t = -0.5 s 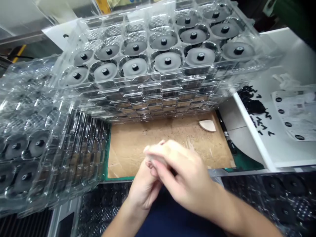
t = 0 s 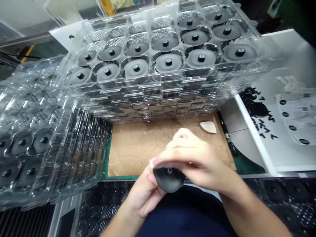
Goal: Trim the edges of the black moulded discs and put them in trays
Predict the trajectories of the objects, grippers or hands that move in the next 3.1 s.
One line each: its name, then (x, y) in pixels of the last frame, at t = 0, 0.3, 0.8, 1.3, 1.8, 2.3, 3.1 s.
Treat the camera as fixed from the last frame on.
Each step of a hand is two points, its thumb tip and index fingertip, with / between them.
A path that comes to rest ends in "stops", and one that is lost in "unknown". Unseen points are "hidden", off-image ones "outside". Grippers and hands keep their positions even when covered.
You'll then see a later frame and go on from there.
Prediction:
black moulded disc: (169, 176) (171, 174) (157, 154) (152, 151) (153, 153) (159, 163) (149, 151)
cream wedge-shaped pad: (154, 163) (160, 157) (175, 150) (176, 141) (145, 163) (153, 149) (175, 186)
left hand: (166, 168)/(169, 156) (168, 172)/(174, 160) (146, 157)/(158, 143) (147, 153)/(151, 139) (158, 163)/(158, 150) (161, 165)/(162, 150) (146, 154)/(141, 136)
right hand: (166, 164)/(152, 170) (170, 160)/(154, 167) (175, 143)/(171, 140) (175, 139)/(171, 138) (153, 156)/(142, 152) (159, 156)/(148, 152) (173, 182)/(162, 181)

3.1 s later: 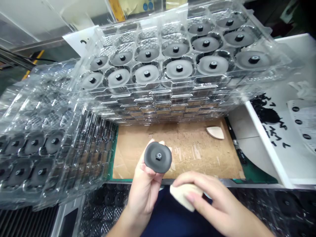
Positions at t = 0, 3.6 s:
cream wedge-shaped pad: (186, 196) (177, 154)
left hand: (156, 161)/(150, 142) (142, 159)/(156, 147)
right hand: (183, 191)/(172, 189) (197, 156)/(196, 157)

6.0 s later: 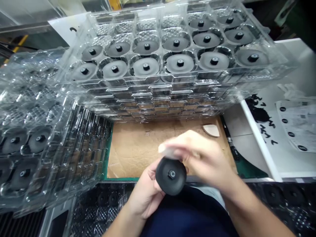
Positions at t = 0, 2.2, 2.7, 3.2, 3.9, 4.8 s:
black moulded disc: (171, 175) (160, 162) (163, 170) (165, 179) (150, 168) (150, 189)
cream wedge-shaped pad: (169, 152) (177, 155) (163, 160) (159, 168) (154, 178) hidden
left hand: (171, 179)/(171, 156) (152, 169)/(162, 149) unknown
right hand: (177, 152)/(165, 150) (180, 152)/(173, 148) (169, 169)/(153, 173) (168, 159)/(154, 162) (152, 172)/(142, 174) (155, 175)/(139, 183)

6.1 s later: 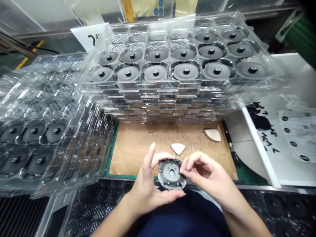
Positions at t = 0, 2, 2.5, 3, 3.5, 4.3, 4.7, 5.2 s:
black moulded disc: (172, 174) (27, 112) (68, 108) stops
black moulded disc: hidden hidden (185, 176) (166, 164) (147, 144) (152, 146) (158, 149) (156, 155)
cream wedge-shaped pad: (178, 148) (178, 148) (178, 148) (177, 147) (175, 147) (163, 160) (170, 143) (170, 149)
left hand: (183, 196)/(153, 145) outside/(13, 122) (68, 164)/(78, 150) (156, 165)/(163, 149) (138, 146)/(145, 136) (150, 150)/(146, 138) (152, 152)/(151, 138) (151, 157)/(152, 141)

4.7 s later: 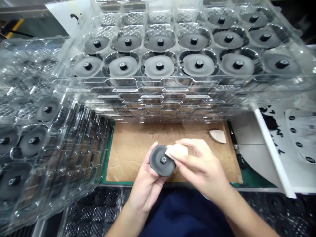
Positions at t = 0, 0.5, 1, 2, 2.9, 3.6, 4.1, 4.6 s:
black moulded disc: (162, 161) (161, 170) (170, 166) (169, 164) hidden (175, 179) (188, 194) (180, 185)
cream wedge-shaped pad: (177, 152) (178, 161) (190, 160) (175, 165) (164, 169) (176, 195) (186, 173) (182, 170)
left hand: (156, 167)/(154, 147) (156, 175)/(155, 150) (170, 183)/(159, 149) (170, 167)/(161, 147) (171, 168)/(170, 149) (176, 189)/(174, 158) (183, 200)/(184, 172) unknown
right hand: (178, 162)/(166, 157) (184, 169)/(169, 165) (189, 182)/(177, 172) (179, 160)/(171, 159) (180, 173)/(168, 167) (185, 192)/(170, 189) (189, 180)/(173, 183) (189, 175)/(171, 175)

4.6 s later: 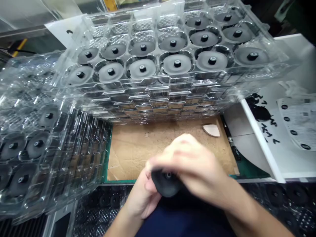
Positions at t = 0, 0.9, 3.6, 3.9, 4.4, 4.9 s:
black moulded disc: (167, 174) (161, 164) (159, 189) (156, 170) (157, 168) (157, 168)
cream wedge-shaped pad: (166, 159) (161, 157) (137, 176) (146, 178) (159, 181) (189, 160)
right hand: (169, 162)/(154, 163) (173, 157)/(163, 150) (162, 170)/(144, 166) (175, 158)/(170, 156) (160, 177)/(147, 174) (193, 158)/(185, 153)

